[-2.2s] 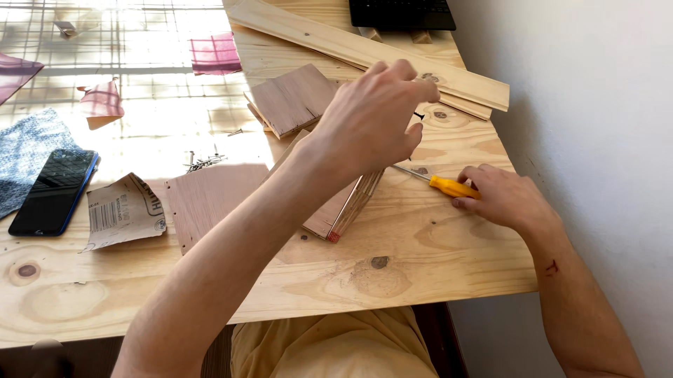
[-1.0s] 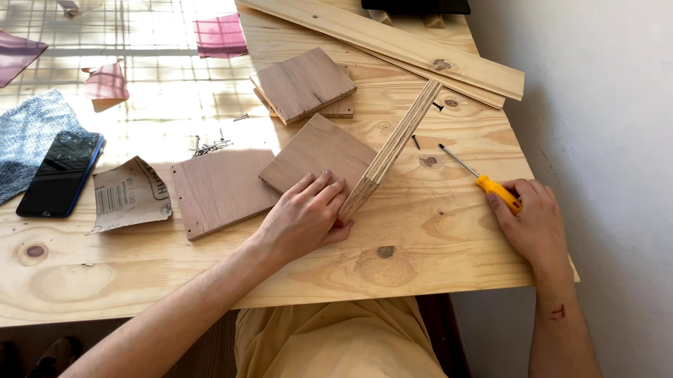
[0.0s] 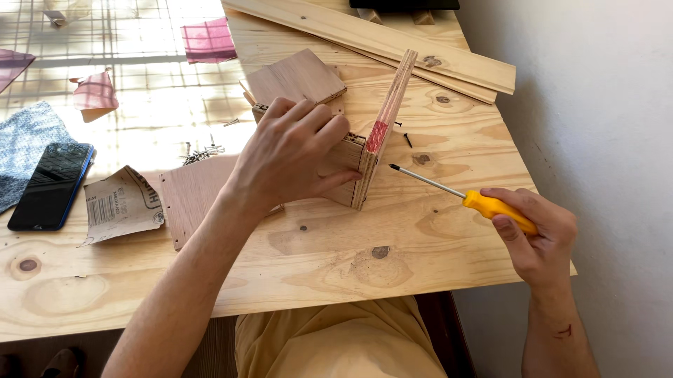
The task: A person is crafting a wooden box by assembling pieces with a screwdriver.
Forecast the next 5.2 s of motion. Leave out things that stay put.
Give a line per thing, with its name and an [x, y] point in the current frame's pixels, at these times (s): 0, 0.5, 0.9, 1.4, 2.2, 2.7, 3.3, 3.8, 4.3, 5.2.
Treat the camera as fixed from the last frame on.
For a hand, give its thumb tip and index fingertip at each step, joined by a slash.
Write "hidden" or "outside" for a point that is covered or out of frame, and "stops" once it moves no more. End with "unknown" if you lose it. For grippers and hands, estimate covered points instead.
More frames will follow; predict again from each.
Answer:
yellow-handled screwdriver: [473, 200] [468, 181] [468, 171] [470, 167] [474, 162] [473, 160] [472, 163] [473, 168] [476, 159] [468, 167]
plywood panel with red-marked edge: [387, 116] [385, 113] [379, 106] stops
right hand: [496, 212]/[487, 193] [500, 173]/[479, 179] [477, 190]/[488, 159] [479, 182]/[496, 149] [492, 186]/[530, 145] [509, 167]/[520, 125] [500, 176]/[518, 142] [516, 166]/[522, 154] [551, 158]/[519, 142] [517, 151]/[499, 147]

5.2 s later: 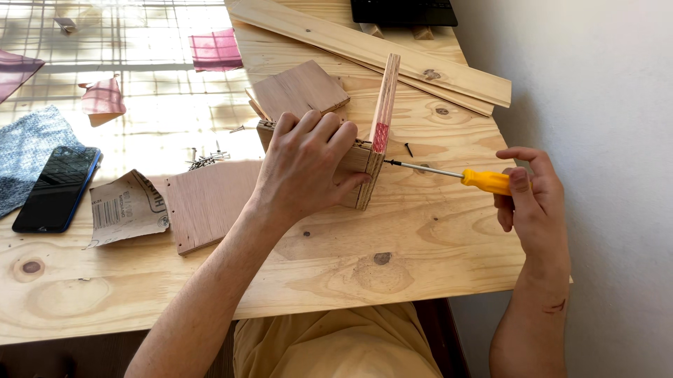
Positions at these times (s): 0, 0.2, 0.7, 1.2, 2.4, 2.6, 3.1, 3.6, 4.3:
yellow-handled screwdriver: [470, 177] [470, 173] [479, 176] [485, 210] [485, 210] [485, 210] [485, 210] [485, 210] [449, 203]
black screw: [390, 162] [389, 162] [389, 162] [391, 161] [392, 170] [394, 171] [390, 169] [389, 167] [407, 151]
left hand: [368, 180]/[344, 144] [368, 180]/[344, 143] [367, 180]/[344, 144] [356, 179]/[349, 133] [295, 143]/[295, 125] [296, 147]/[296, 127] [289, 152]/[286, 132] [393, 170]/[384, 130] [354, 176]/[323, 125]
right hand: [517, 162]/[499, 158] [497, 176]/[500, 159] [496, 186]/[497, 166] [423, 178]/[411, 166] [392, 172]/[393, 171] [394, 176]/[395, 175] [391, 173]/[391, 169] [394, 166]/[396, 171] [461, 216]/[466, 205]

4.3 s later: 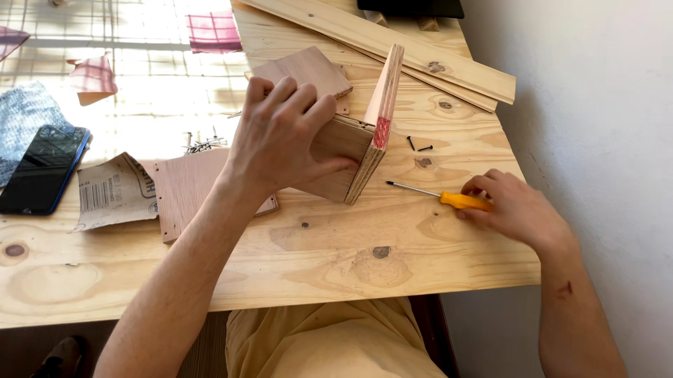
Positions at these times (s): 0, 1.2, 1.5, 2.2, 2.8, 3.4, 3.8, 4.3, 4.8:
yellow-handled screwdriver: [448, 198] [428, 209] [428, 211] [428, 212] [430, 207] [430, 210] stops
right hand: [461, 212]/[466, 201] [448, 223]/[442, 202] [447, 214]/[441, 213] [460, 201]/[449, 194] [448, 222]/[453, 204] [456, 216]/[462, 191] [457, 218]/[460, 191] [449, 214]/[458, 186] [462, 201]/[454, 199]

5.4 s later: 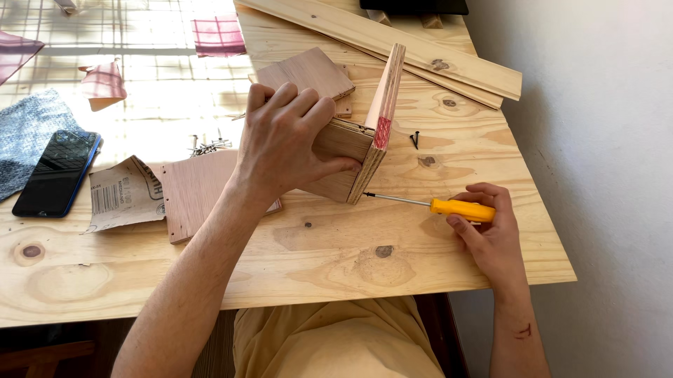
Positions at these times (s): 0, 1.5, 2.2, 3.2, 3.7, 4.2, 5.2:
yellow-handled screwdriver: [439, 206] [440, 206] [441, 205] [443, 205] [441, 209] [443, 207] [465, 209]
plywood panel with red-marked edge: [383, 110] [382, 112] [384, 110] [385, 111] [384, 112] [385, 113] [401, 144]
plywood panel with split edges: [318, 153] [315, 155] [317, 154] [320, 153] [319, 155] [318, 156] [276, 100]
left hand: [359, 170]/[324, 119] [360, 171]/[326, 120] [360, 170]/[327, 119] [360, 170]/[327, 119] [360, 170]/[328, 119] [361, 171]/[328, 119] [264, 67]/[249, 64]
right hand: [450, 215]/[468, 191] [462, 210]/[470, 191] [456, 212]/[471, 193] [477, 200]/[467, 198] [481, 195]/[458, 199] [457, 217]/[458, 200] [448, 156]/[441, 144]

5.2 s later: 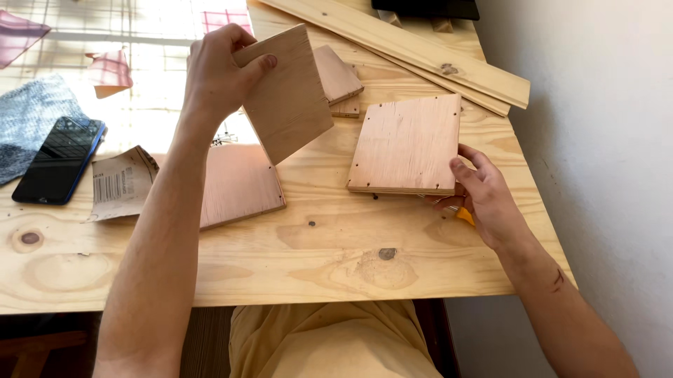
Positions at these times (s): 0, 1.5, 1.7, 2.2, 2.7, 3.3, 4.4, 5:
plywood panel with red-marked edge: [408, 145] [451, 86] [472, 73] stops
plywood panel with split edges: [286, 94] [295, 75] [295, 75] [295, 75] [312, 69] [385, 196] [387, 200] [389, 199]
plywood panel with drilled holes: [237, 185] [237, 185] [233, 189] [386, 142] [446, 113] [424, 147] [388, 133] [389, 132]
left hand: [271, 60]/[256, 57] [268, 219]/[258, 126] [264, 232]/[254, 139] [398, 131]/[388, 71] [303, 78]/[272, 77] [348, 198]/[344, 168] [350, 179]/[350, 142] [352, 175]/[352, 143]
right hand: [453, 160]/[446, 148] [473, 116]/[496, 89] [444, 129]/[459, 96] [419, 145]/[419, 121] [467, 120]/[452, 103] [430, 94]/[424, 100] [376, 89]/[374, 94] [377, 87]/[378, 93]

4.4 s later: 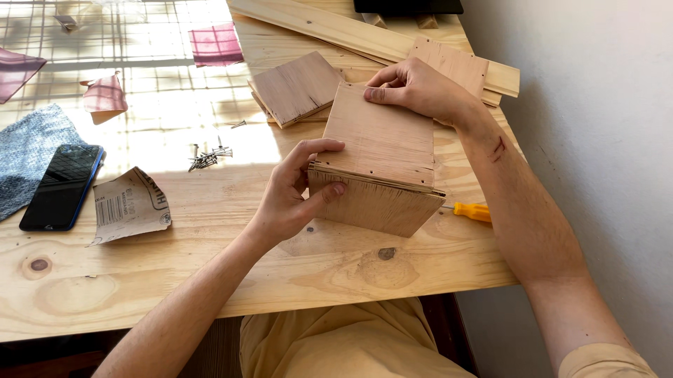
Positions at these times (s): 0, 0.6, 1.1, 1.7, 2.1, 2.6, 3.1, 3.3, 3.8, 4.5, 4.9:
plywood panel with split edges: [373, 205] [376, 204] [380, 203] [382, 194] [373, 188] [373, 188] [373, 170] [358, 174] [374, 187] [357, 195] [348, 190]
plywood panel with drilled holes: [379, 136] [380, 136] [376, 151] [364, 140] [358, 131] [354, 123] [298, 94] [309, 98] [335, 118] [350, 133] [346, 132]
left hand: [344, 185]/[340, 149] [345, 182]/[342, 151] [345, 185]/[340, 151] [342, 196]/[337, 168] [340, 189]/[330, 153] [337, 186]/[322, 149] [256, 141]/[264, 122] [271, 154]/[275, 132] [323, 198]/[305, 148] [332, 204]/[320, 165] [327, 190]/[314, 152]
right hand: [363, 95]/[363, 100] [363, 93]/[366, 99] [364, 95]/[363, 107] [409, 136]/[408, 135] [418, 135]/[418, 139] [409, 196]/[396, 169] [409, 164]/[403, 144] [393, 170]/[387, 150] [378, 192]/[367, 173] [367, 204]/[357, 193] [404, 166]/[376, 150]

